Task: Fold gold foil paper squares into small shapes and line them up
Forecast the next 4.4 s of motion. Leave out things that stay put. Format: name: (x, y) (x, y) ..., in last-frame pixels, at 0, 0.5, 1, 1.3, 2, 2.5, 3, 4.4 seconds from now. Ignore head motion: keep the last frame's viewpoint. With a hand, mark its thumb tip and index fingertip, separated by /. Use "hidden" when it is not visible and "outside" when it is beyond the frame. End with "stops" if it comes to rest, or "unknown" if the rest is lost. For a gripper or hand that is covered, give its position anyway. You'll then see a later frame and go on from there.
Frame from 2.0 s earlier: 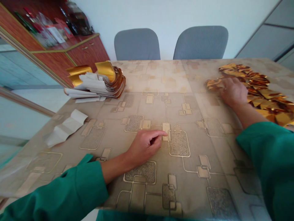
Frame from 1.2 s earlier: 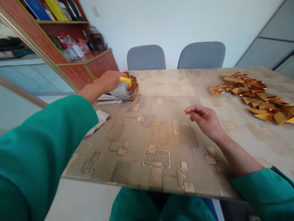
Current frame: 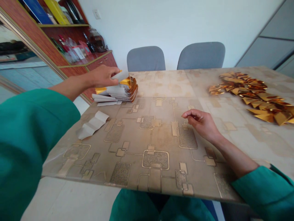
gold foil paper sheet with white back: (120, 76) (171, 142) (168, 143) (172, 137) (173, 133) (175, 136) stops
left hand: (117, 82)/(119, 80) (160, 122)/(162, 116) (164, 127)/(166, 118) (162, 139)/(167, 143) (172, 156)/(174, 143) (176, 175)/(178, 145) (177, 176)/(177, 144) (175, 172)/(179, 145)
right hand: (188, 118)/(183, 118) (178, 130)/(171, 113) (179, 149)/(174, 149) (183, 150)/(181, 152) (178, 135)/(183, 138) (179, 131)/(185, 135) (180, 130)/(184, 134) (180, 129)/(183, 133)

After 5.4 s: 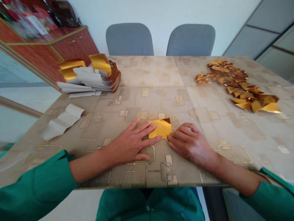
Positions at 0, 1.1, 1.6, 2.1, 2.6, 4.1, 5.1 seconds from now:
left hand: (150, 159)/(161, 138) (157, 142)/(155, 139) (155, 133)/(155, 135) (157, 135)/(156, 137) (155, 130)/(157, 124) (166, 166)/(162, 133) (165, 162)/(162, 133)
right hand: (170, 141)/(171, 142) (173, 133)/(171, 134) (168, 133)/(166, 134) (169, 135)/(168, 136) (165, 127)/(165, 128) (167, 125)/(168, 127) (165, 128)/(164, 123)

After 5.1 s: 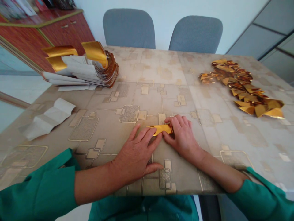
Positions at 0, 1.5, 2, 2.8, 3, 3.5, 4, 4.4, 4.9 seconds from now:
left hand: (163, 166)/(162, 136) (152, 147)/(151, 140) (151, 147)/(156, 137) (149, 147)/(155, 137) (150, 142)/(156, 137) (153, 136)/(153, 133) (159, 147)/(153, 141) (158, 142)/(153, 141) (156, 139)/(152, 140)
right hand: (165, 130)/(165, 124) (174, 129)/(169, 123) (165, 131)/(164, 123) (177, 127)/(171, 121) (169, 128)/(165, 121) (166, 131)/(164, 129) (169, 140)/(170, 140) (171, 138)/(169, 139) (168, 133)/(171, 136)

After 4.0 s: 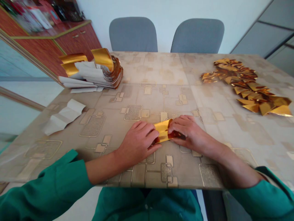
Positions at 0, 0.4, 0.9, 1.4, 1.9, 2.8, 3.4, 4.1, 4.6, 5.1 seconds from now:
left hand: (161, 143)/(155, 138) (160, 138)/(155, 138) (158, 136)/(154, 137) (156, 136)/(153, 137) (160, 135)/(160, 131) (160, 144)/(165, 138) (160, 161)/(157, 143) (158, 161)/(160, 140) (155, 142)/(155, 134) (161, 136)/(157, 138)
right hand: (170, 137)/(172, 137) (172, 135)/(171, 136) (169, 131)/(173, 133) (170, 131)/(172, 133) (169, 131)/(173, 131) (169, 132)/(169, 129) (170, 130)/(170, 129) (173, 130)/(171, 128) (179, 127)/(175, 123) (172, 127)/(173, 125)

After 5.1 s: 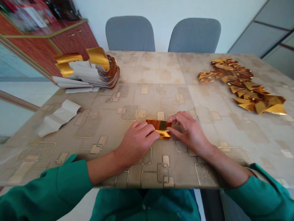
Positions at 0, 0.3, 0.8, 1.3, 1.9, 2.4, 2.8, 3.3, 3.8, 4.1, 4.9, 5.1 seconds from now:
gold foil paper sheet with white back: (160, 129) (162, 129) (163, 125) (161, 126) (163, 132) (164, 133) (164, 132) (164, 133) (164, 133) (164, 132) (164, 135) (164, 137)
left hand: (157, 136)/(154, 138) (158, 136)/(156, 137) (158, 144)/(160, 140) (150, 133)/(152, 134) (159, 148)/(160, 135) (156, 147)/(157, 133) (154, 147)/(155, 134) (156, 135)/(153, 134) (158, 131)/(157, 130) (157, 129)/(158, 125) (159, 129)/(160, 130) (159, 132)/(162, 130)
right hand: (168, 127)/(169, 125) (172, 123)/(171, 122) (165, 131)/(166, 129) (166, 132)/(167, 133) (164, 149)/(162, 135) (174, 143)/(172, 136) (174, 137)/(174, 137) (173, 138)/(182, 141) (171, 133)/(172, 126) (168, 124)/(167, 116) (168, 126)/(169, 129) (169, 130)/(167, 130)

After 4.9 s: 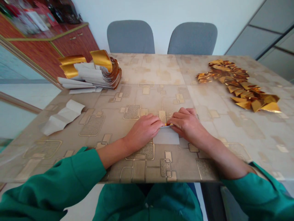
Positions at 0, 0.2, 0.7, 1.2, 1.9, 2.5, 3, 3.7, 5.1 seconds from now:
gold foil paper sheet with white back: (166, 133) (166, 134) (168, 133) (165, 131) (163, 124) stops
left hand: (161, 127)/(162, 128) (161, 130)/(164, 128) (160, 135)/(163, 129) (160, 144)/(160, 135) (160, 138)/(163, 136) (158, 133)/(159, 133) (162, 140)/(164, 135) (165, 132)/(162, 133) (163, 130)/(160, 129)
right hand: (170, 124)/(171, 127) (171, 128)/(168, 128) (182, 126)/(175, 129) (173, 130)/(164, 130) (176, 130)/(166, 132) (167, 138)/(166, 134) (169, 135)/(169, 136) (168, 134)/(173, 137) (169, 133)/(171, 134)

